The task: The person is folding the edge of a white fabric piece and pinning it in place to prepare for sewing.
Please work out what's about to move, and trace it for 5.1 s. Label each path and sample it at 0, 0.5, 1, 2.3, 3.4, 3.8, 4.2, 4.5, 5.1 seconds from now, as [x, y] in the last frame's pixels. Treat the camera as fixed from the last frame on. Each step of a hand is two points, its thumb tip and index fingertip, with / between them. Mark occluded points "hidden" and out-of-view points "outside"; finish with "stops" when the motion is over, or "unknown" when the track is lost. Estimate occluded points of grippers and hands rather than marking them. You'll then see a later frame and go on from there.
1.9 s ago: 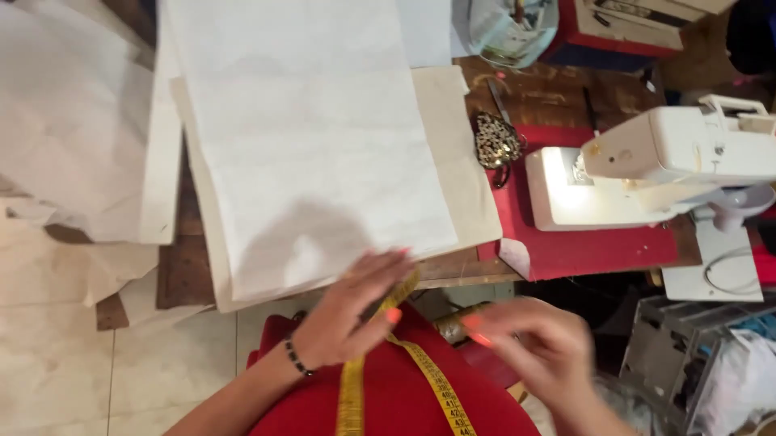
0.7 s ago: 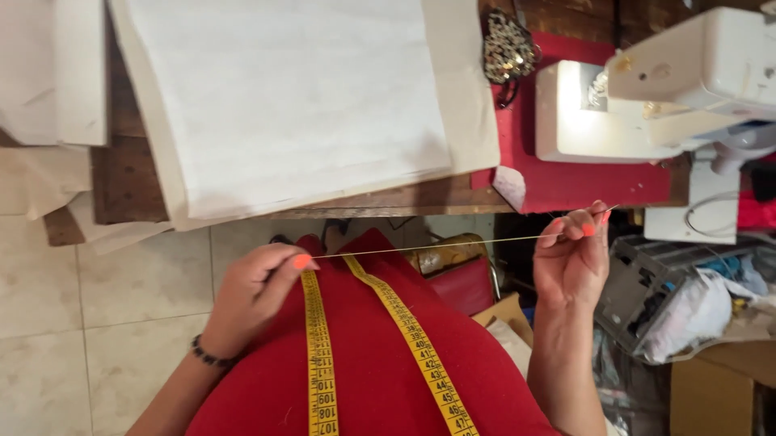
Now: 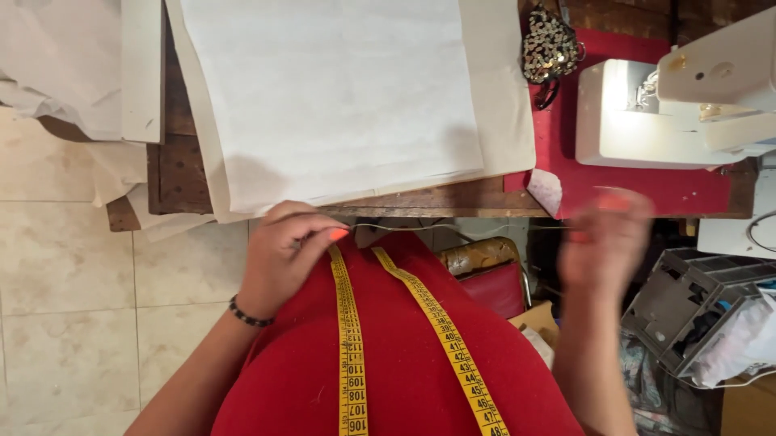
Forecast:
needle with yellow thread: [604, 201] [385, 231] [378, 225] [374, 218] [365, 213] [359, 213] [364, 220] stops
left hand: [340, 232]/[343, 229] [364, 232]/[369, 223] [359, 227]/[363, 221] [360, 228]/[367, 218] [362, 217]/[361, 214] [349, 209]/[357, 216] [351, 212]/[358, 217] [353, 214]/[360, 220] [361, 225]/[368, 230]
right hand: [594, 197]/[600, 194] [396, 241]/[391, 230] [394, 245]/[392, 199] [384, 238]/[384, 226] [370, 232]/[367, 225] [392, 213]/[378, 196] [381, 225]/[375, 222] [379, 233]/[373, 229] [366, 237]/[358, 215]

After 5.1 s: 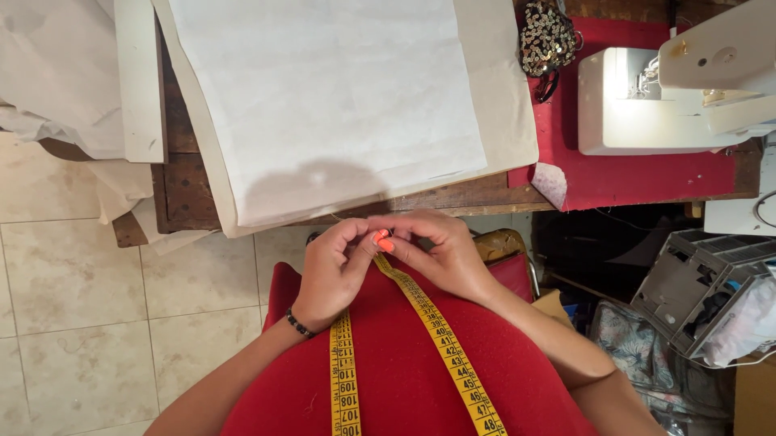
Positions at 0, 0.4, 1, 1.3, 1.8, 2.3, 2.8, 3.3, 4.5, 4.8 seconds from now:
white fabric piece: [338, 94] [338, 94] [338, 94] [338, 94] [364, 81] [363, 86] [365, 90] [370, 88] [383, 77] [377, 79]
needle with yellow thread: [382, 233] [400, 237] [670, 226] outside [487, 154] [484, 156] [479, 153] [482, 151] [489, 151] [488, 155]
left hand: [377, 233]/[383, 238] [372, 233]/[377, 232] [254, 205]/[266, 212] [370, 203]/[381, 200] [468, 209]/[482, 180] [461, 212]/[478, 174] [464, 197]/[471, 172] [468, 166]/[470, 160] [497, 174]/[488, 173] [480, 168]/[476, 170]
right hand: [383, 246]/[374, 224] [421, 243]/[417, 239] [697, 214]/[699, 218] outside [488, 157]/[488, 145] [491, 157]/[486, 154] [481, 154]/[483, 147] [487, 154]/[487, 147] [492, 154]/[492, 147] [493, 156]/[493, 149]

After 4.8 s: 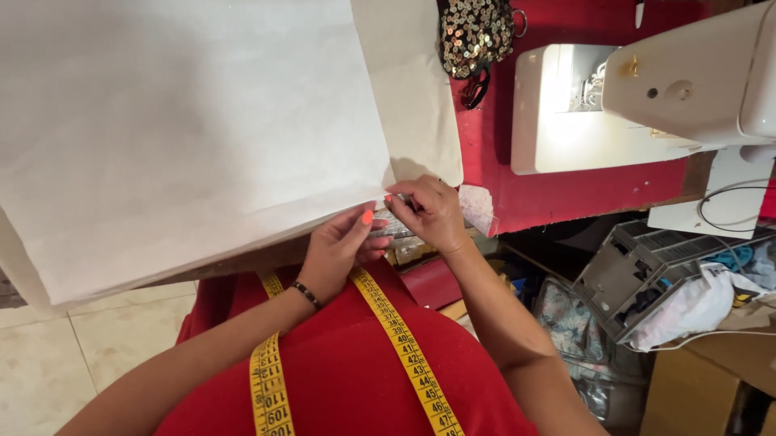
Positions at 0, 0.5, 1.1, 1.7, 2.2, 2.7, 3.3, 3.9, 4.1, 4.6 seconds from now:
white fabric piece: [192, 124] [211, 126] [200, 133] [184, 138] [171, 141] [187, 139] [205, 133] [208, 135] [201, 136] [178, 140]
needle with yellow thread: [384, 194] [398, 173] [390, 190] [382, 193] [368, 196] [455, 183] outside outside [745, 284] [369, 147]
left hand: [371, 216]/[373, 208] [375, 192]/[379, 213] [374, 197]/[375, 222] [368, 198]/[373, 225] [369, 203]/[375, 229] [365, 201]/[377, 227] [369, 200]/[376, 233] [370, 199]/[376, 231] [370, 199]/[376, 232] [347, 196]/[356, 219]
right hand: [391, 194]/[390, 188] [415, 185]/[405, 169] [404, 188]/[400, 188] [393, 188]/[390, 187] [371, 197]/[369, 184] [510, 168]/[498, 191] outside outside outside/[772, 287] [376, 149]/[368, 150]

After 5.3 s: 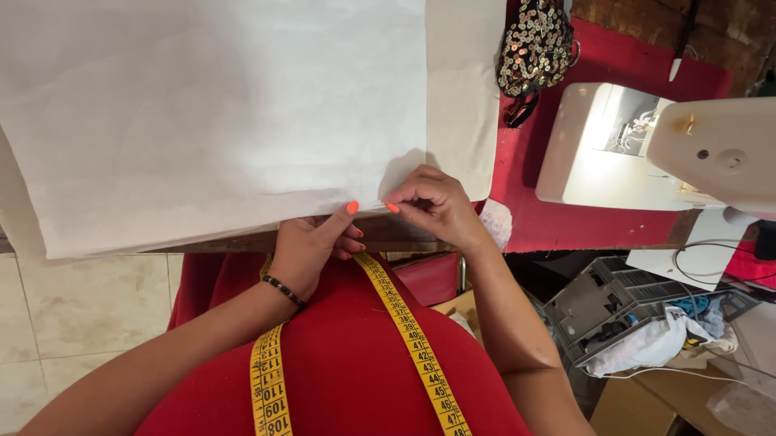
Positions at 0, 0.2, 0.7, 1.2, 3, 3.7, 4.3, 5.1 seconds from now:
needle with yellow thread: [382, 202] [380, 200] [377, 203] [360, 216] [406, 178] [767, 298] [769, 299] [417, 207]
left hand: [355, 205]/[353, 228] [353, 205]/[353, 227] [356, 209]/[354, 229] [355, 213]/[356, 233] [326, 209]/[326, 234] [309, 208]/[313, 235] [310, 208]/[315, 222] [306, 209]/[312, 234]
right hand: [389, 207]/[388, 200] [387, 206]/[385, 199] [387, 202]/[384, 195] [364, 215]/[365, 207] [420, 181]/[414, 175] outside outside [416, 202]/[422, 181]

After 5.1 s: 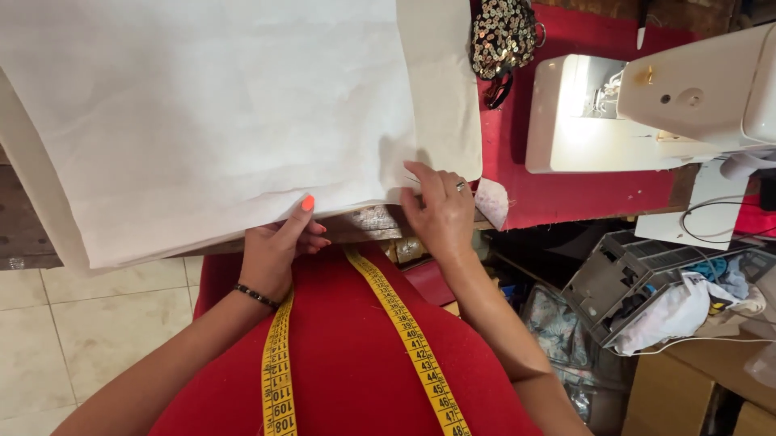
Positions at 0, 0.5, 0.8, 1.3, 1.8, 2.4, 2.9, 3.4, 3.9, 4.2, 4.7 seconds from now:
white fabric piece: [218, 115] [226, 118] [226, 123] [229, 129] [233, 127] [231, 125] [234, 127] [238, 123] [239, 122] [232, 123] [231, 123]
needle with yellow thread: [410, 190] [422, 190] [354, 193] [354, 203] [347, 207] [336, 214] [324, 218] [682, 238] [717, 266] [724, 257] [310, 208]
left hand: [308, 201]/[317, 224] [305, 203]/[316, 224] [309, 205]/[316, 223] [324, 207]/[327, 230] [330, 209]/[333, 231] [332, 209]/[338, 230] [331, 214]/[337, 230] [328, 214]/[332, 242] [329, 212]/[331, 242] [328, 213]/[332, 244] [277, 217]/[285, 237]
right hand: [409, 186]/[410, 165] [427, 193]/[423, 177] [370, 189]/[362, 182] [360, 211]/[362, 204] [354, 208]/[354, 203] [343, 211]/[340, 200] [334, 223]/[325, 222] [713, 224]/[704, 227] [749, 261]/[732, 272] [746, 256]/[742, 247] [322, 205]/[314, 198]

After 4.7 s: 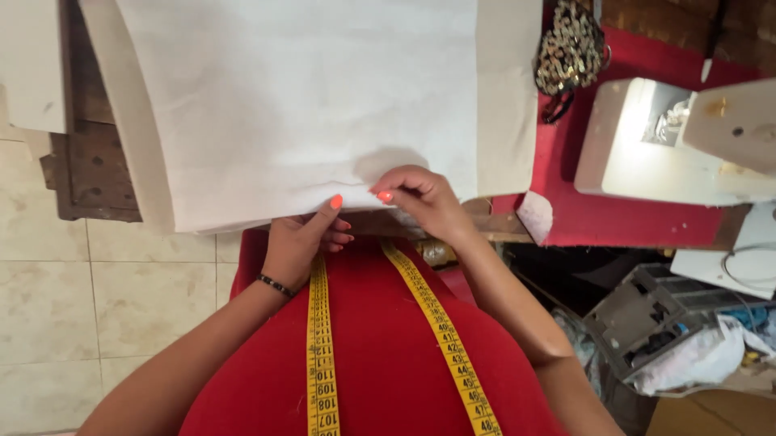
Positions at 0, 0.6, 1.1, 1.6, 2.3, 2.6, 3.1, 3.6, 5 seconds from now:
white fabric piece: [313, 103] [311, 109] [313, 107] [316, 105] [310, 98] [311, 93] [306, 88] [303, 92] [296, 91]
needle with yellow thread: [373, 193] [360, 202] [360, 205] [346, 205] [731, 217] [729, 224] [328, 196] [321, 205] [282, 211]
left hand: [340, 197]/[341, 218] [330, 199]/[335, 220] [341, 203]/[344, 219] [351, 202]/[353, 216] [336, 199]/[340, 229] [334, 198]/[339, 226] [292, 203]/[295, 219] [289, 205]/[293, 219] [298, 211]/[304, 224]
right hand: [385, 191]/[378, 184] [365, 208]/[366, 200] [365, 207]/[368, 199] [351, 207]/[349, 198] [757, 217]/[756, 208] [736, 229]/[726, 222] [341, 194]/[335, 190] [331, 209]/[326, 201] [291, 214]/[287, 206]

